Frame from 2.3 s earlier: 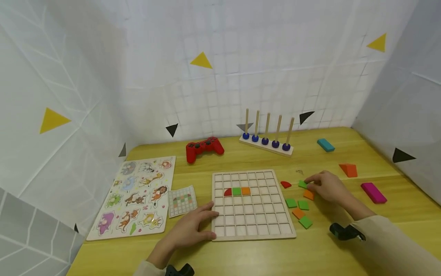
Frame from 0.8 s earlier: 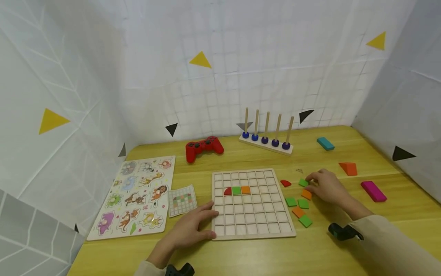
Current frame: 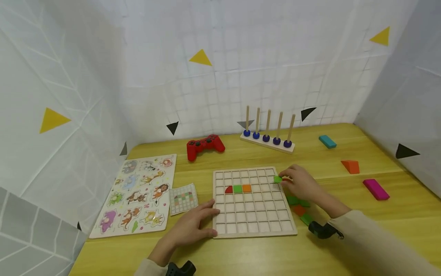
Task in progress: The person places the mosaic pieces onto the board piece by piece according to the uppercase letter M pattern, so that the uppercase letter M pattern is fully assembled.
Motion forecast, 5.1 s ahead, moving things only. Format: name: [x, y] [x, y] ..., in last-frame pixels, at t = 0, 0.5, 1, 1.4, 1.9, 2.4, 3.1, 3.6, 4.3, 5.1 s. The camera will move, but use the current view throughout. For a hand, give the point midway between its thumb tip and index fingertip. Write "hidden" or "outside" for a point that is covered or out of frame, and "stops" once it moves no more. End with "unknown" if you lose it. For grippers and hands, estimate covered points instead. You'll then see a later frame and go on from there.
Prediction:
green square mosaic tile: [278, 179] [262, 186] [259, 187] [261, 187] [256, 187] stops
right hand: [284, 180] [268, 186] [266, 187] [267, 188] [263, 189] [262, 188] [262, 187] [263, 188] [293, 183] [298, 183]

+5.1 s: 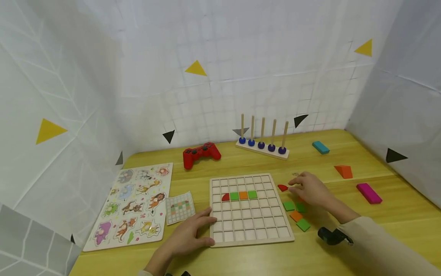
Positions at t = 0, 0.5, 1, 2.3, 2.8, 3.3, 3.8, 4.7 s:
red quarter-circle mosaic tile: [283, 188] [283, 188] [282, 186] [278, 184] [274, 185] [270, 186] [262, 191] [260, 192]
right hand: [294, 188] [292, 187] [286, 188] [281, 187] [277, 187] [273, 188] [266, 193] [266, 194]

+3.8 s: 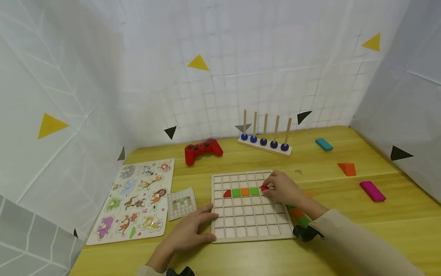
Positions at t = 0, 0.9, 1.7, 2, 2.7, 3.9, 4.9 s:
green square mosaic tile: [303, 206] [303, 206] [303, 206] [303, 206] [302, 205] [295, 189] [270, 190]
right hand: [268, 190] [268, 191] [286, 187] [305, 194] [309, 205] [301, 191] [276, 191]

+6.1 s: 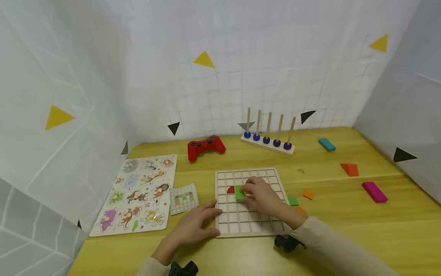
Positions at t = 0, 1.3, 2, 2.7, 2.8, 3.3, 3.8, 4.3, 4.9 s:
right hand: [245, 197] [237, 198] [239, 198] [244, 196] [253, 195] [312, 193] [315, 198] stops

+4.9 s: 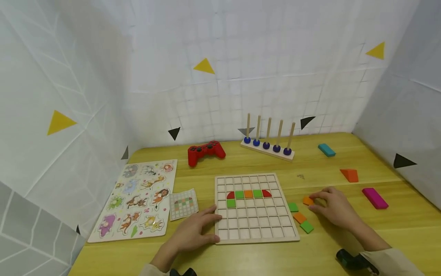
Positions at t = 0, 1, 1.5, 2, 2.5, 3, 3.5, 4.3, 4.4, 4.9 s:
orange square mosaic tile: [308, 201] [301, 199] [291, 197] [284, 196] [277, 197] [276, 200] [257, 204] [236, 209] [236, 210] [232, 211]
right hand: [313, 203] [307, 201] [298, 200] [290, 200] [284, 201] [283, 202] [264, 207] [242, 211] [242, 211] [238, 212]

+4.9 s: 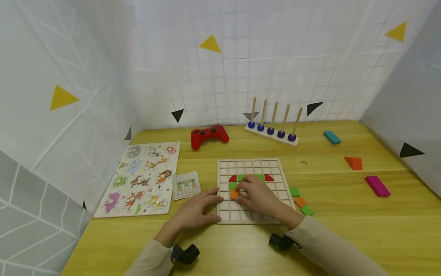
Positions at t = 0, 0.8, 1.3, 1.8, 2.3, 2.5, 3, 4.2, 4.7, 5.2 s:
green square mosaic tile: [295, 192] [295, 192] [295, 192] [295, 192] [295, 192] [295, 193] [303, 188] [301, 183] [293, 183] [275, 184]
right hand: [240, 196] [241, 196] [254, 190] [305, 187] [307, 196] [302, 194] [310, 191] [306, 186] [298, 185] [280, 186]

